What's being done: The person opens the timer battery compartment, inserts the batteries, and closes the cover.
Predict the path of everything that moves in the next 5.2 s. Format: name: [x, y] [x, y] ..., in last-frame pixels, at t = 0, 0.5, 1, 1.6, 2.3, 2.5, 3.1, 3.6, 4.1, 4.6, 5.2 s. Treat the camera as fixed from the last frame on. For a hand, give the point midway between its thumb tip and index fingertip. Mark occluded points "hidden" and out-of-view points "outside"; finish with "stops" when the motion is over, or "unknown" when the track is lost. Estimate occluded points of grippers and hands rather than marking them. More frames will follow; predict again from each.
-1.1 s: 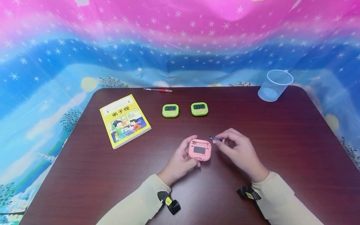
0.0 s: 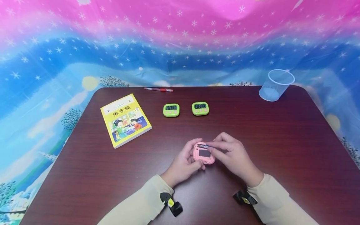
pink digital timer: [204, 153] [203, 151] [204, 153] [205, 154] [205, 155] [204, 153] [204, 152] [205, 153] [206, 154] [208, 157] [209, 158]
pink battery cover: [219, 141] [219, 141] [219, 141] [219, 141] [219, 141] [220, 141] [221, 141] [221, 143] [216, 140] [210, 149] [210, 152]
left hand: [204, 151] [202, 145] [204, 147] [205, 148] [207, 155] [205, 153] [205, 153] [206, 153] [207, 154] [210, 157] [210, 159]
right hand: [210, 147] [213, 143] [213, 145] [213, 147] [215, 147] [215, 144] [224, 140] [226, 146] [221, 141] [216, 150] [213, 151]

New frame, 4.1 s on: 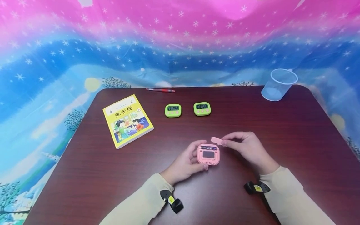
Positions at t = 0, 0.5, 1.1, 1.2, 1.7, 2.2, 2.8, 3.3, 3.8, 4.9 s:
pink digital timer: [208, 154] [210, 157] [211, 159] [211, 158] [207, 157] [202, 153] [203, 155] [199, 157] [197, 159] [207, 148]
pink battery cover: [218, 141] [212, 149] [212, 152] [211, 151] [206, 149] [202, 146] [203, 148] [199, 149] [198, 151] [207, 141]
left hand: [210, 155] [212, 158] [213, 159] [212, 159] [207, 149] [201, 146] [202, 147] [199, 148] [197, 149] [203, 145]
right hand: [224, 141] [218, 150] [216, 152] [215, 151] [209, 150] [208, 149] [207, 150] [203, 152] [200, 152] [211, 145]

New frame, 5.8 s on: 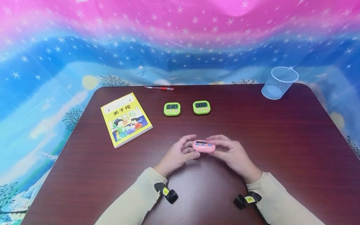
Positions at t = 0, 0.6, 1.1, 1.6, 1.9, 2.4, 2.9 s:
pink digital timer: [204, 146] [202, 145] [202, 143] [208, 135] [215, 130] [226, 120] [235, 112]
left hand: [200, 145] [201, 146] [200, 144] [206, 138] [212, 132] [223, 123] [230, 116]
right hand: [209, 148] [209, 146] [210, 145] [216, 137] [223, 132] [235, 122] [243, 115]

